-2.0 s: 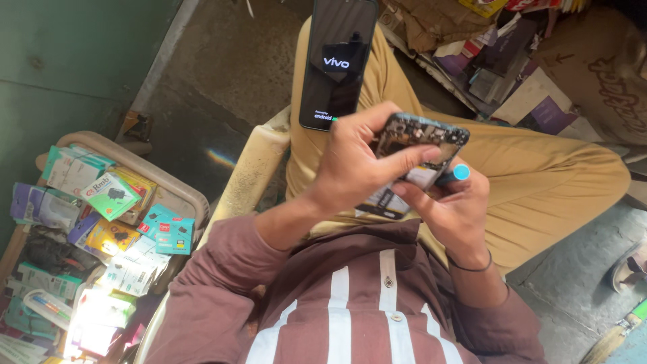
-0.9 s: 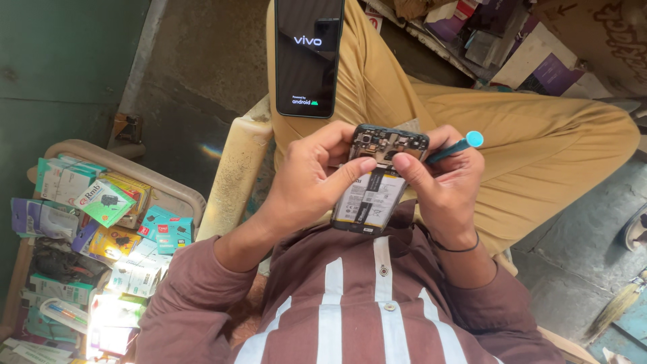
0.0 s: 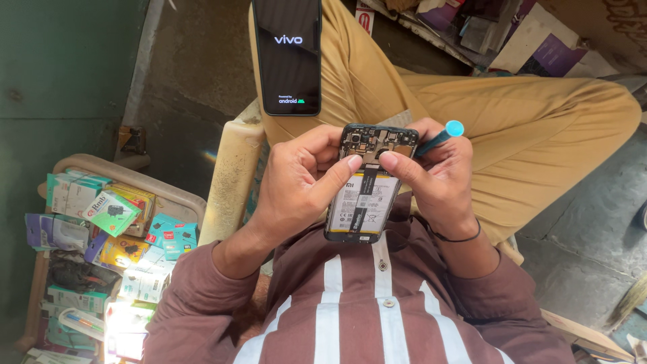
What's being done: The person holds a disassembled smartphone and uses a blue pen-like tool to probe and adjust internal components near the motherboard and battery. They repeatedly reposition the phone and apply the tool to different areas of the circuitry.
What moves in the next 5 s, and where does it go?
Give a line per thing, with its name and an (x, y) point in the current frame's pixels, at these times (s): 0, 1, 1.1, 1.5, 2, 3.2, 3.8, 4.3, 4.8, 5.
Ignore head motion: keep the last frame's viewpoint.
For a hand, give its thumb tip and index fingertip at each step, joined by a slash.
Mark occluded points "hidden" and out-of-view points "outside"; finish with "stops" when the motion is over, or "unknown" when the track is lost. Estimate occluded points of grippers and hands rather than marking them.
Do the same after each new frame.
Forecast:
disassembled smartphone with exposed battery: (369, 182) (363, 188) (362, 187) (369, 188) (363, 190) (364, 186) (360, 183) (356, 178) stops
blue pen-like screwdriver: (437, 142) (428, 159) (428, 158) (444, 147) (437, 150) (441, 144) (434, 142) (423, 137) stops
left hand: (357, 162)/(365, 143) (363, 156)/(354, 144) (364, 154)/(357, 144) (343, 164)/(368, 128) (353, 157)/(361, 137) (345, 163)/(356, 164) (360, 169)/(357, 158) (355, 168)/(349, 156) (355, 167)/(347, 157) (350, 166)/(347, 156)
right hand: (388, 156)/(394, 147) (377, 170)/(385, 158) (376, 169)/(386, 157) (391, 164)/(401, 152) (385, 165)/(394, 156) (388, 159)/(396, 145) (384, 157)/(393, 148) (375, 170)/(382, 143) stops

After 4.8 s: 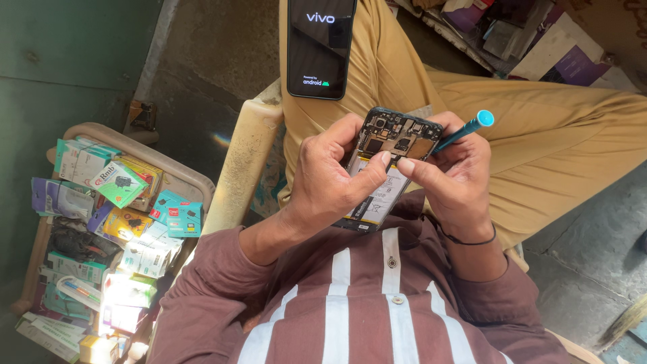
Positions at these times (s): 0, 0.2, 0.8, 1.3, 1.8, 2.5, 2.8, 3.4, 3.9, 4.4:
disassembled smartphone with exposed battery: (384, 170) (386, 171) (385, 171) (386, 171) (412, 328) (459, 286) (479, 268) (412, 209) (404, 205) (393, 181)
blue pen-like screwdriver: (461, 133) (462, 135) (461, 134) (460, 142) (496, 174) (572, 240) (620, 282) (536, 197) (519, 191) (490, 165)
left hand: (387, 158)/(380, 147) (382, 156)/(379, 146) (382, 141)/(376, 149) (381, 143)/(372, 156) (400, 286)/(391, 267) (373, 334)/(401, 335) (420, 259)/(415, 246) (437, 193)/(430, 174) (426, 179)/(421, 168) (412, 160)/(401, 153)
right hand: (404, 163)/(414, 136) (406, 164)/(416, 137) (406, 165)/(415, 138) (414, 145)/(412, 141) (549, 325)/(534, 319) (576, 344)/(588, 337) (549, 269)/(540, 262) (471, 185)/(462, 168) (457, 179)/(449, 159) (438, 159)/(430, 145)

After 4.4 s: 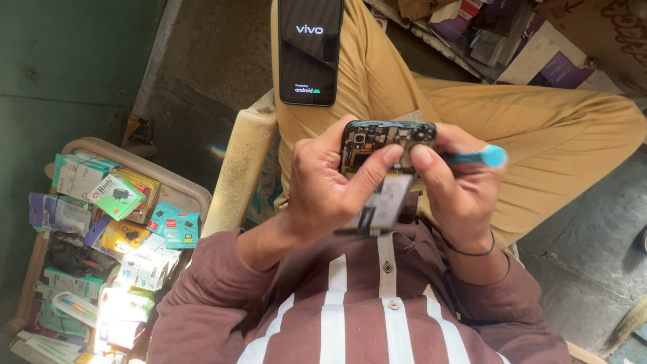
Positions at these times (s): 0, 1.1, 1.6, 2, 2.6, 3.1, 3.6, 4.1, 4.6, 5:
disassembled smartphone with exposed battery: (379, 177) (368, 169) (379, 181) (391, 197) (395, 208) (390, 211) (390, 210) (387, 211) (397, 216) (400, 213)
blue pen-like screwdriver: (468, 159) (424, 139) (449, 149) (471, 168) (482, 179) (471, 189) (472, 189) (467, 199) (490, 190) (495, 188)
left hand: (394, 154)/(384, 149) (327, 120)/(315, 110) (341, 137)/(332, 126) (349, 165)/(343, 138) (379, 181)/(358, 137) (402, 189)/(396, 172) (401, 188)/(397, 173) (397, 183)/(392, 175) (379, 182)/(384, 186) (394, 191)/(389, 189)
right hand: (420, 155)/(413, 143) (388, 142)/(385, 138) (405, 150)/(401, 146) (423, 166)/(420, 159) (429, 180)/(428, 172) (418, 186)/(419, 180) (417, 186)/(420, 182) (413, 188)/(419, 180) (432, 186)/(435, 177) (438, 182)/(437, 173)

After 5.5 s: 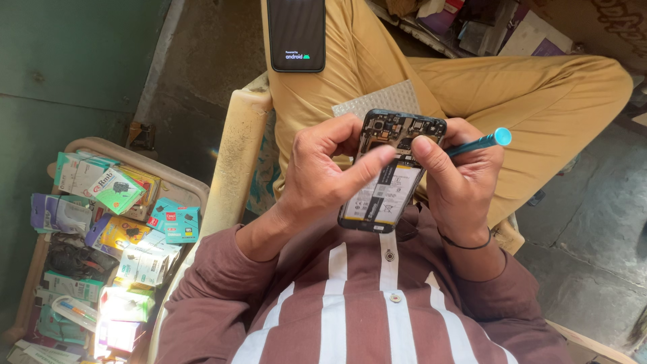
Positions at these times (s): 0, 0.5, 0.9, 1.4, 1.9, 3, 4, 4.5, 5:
disassembled smartphone with exposed battery: (389, 172) (387, 171) (380, 165) (377, 164) (377, 166) (378, 165) (379, 166) (383, 161) (375, 172)
blue pen-like screwdriver: (476, 145) (479, 145) (467, 135) (456, 139) (455, 141) (447, 151) (438, 159) (429, 161) (451, 156)
left hand: (388, 155)/(379, 151) (393, 156)/(382, 143) (397, 153)/(391, 127) (391, 153)/(385, 127) (393, 153)/(387, 128) (394, 153)/(385, 133) (394, 152)/(375, 139) (397, 154)/(376, 141) (393, 155)/(388, 132)
right hand: (422, 143)/(422, 140) (422, 142)/(423, 136) (437, 146)/(417, 132) (413, 160)/(409, 136) (412, 165)/(405, 133) (414, 163)/(407, 130) (407, 158)/(413, 126) (414, 160)/(422, 125) (419, 171)/(420, 133)

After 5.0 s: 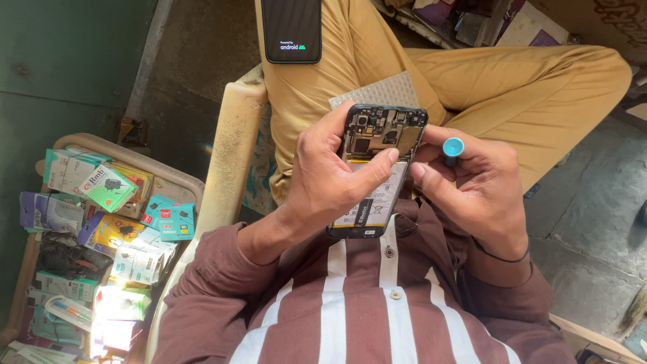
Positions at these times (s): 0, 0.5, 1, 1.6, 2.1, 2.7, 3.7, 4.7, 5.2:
disassembled smartphone with exposed battery: (374, 171) (383, 167) (390, 153) (402, 151) (400, 148) (394, 152) (375, 140) (367, 136) (401, 143)
blue pen-like screwdriver: (452, 154) (447, 155) (427, 177) (432, 178) (451, 177) (459, 172) (439, 157) (428, 173) (441, 135)
left hand: (393, 152)/(388, 129) (395, 152)/(381, 135) (390, 143)/(378, 124) (392, 150)/(376, 131) (389, 150)/(375, 132) (390, 153)/(376, 135) (375, 123)/(369, 107) (367, 111)/(362, 89) (382, 128)/(373, 106)
right hand: (420, 169)/(421, 130) (413, 165)/(417, 129) (405, 159)/(419, 155) (407, 155)/(422, 156) (418, 149)/(422, 143) (418, 151)/(420, 148) (402, 180)/(403, 152) (396, 214)/(396, 166) (410, 148)/(411, 140)

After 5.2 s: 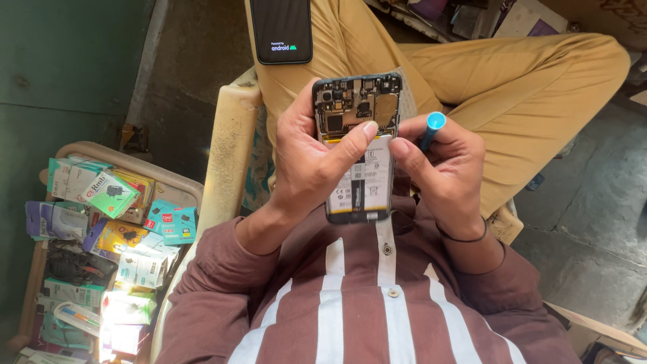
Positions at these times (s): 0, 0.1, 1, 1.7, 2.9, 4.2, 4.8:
disassembled smartphone with exposed battery: (358, 149) (352, 143) (342, 118) (312, 143) (312, 143) (331, 123) (351, 146)
blue pen-like screwdriver: (430, 132) (426, 132) (388, 113) (391, 130) (400, 82) (389, 59) (430, 62)
black Vivo smartphone: (280, 8) (280, 8) (280, 8) (280, 8) (334, 47) (290, 13) (291, 16)
left hand: (368, 128)/(359, 107) (374, 127)/(361, 109) (244, 40)/(226, 38) (299, 38)/(231, 4) (339, 92)/(302, 48) (289, 58)/(257, 18) (350, 125)/(353, 109)
right hand: (400, 147)/(401, 138) (394, 142)/(397, 135) (362, 126)/(368, 123) (367, 127)/(380, 131) (377, 63)/(350, 68) (353, 87)/(356, 81) (375, 95)/(380, 82)

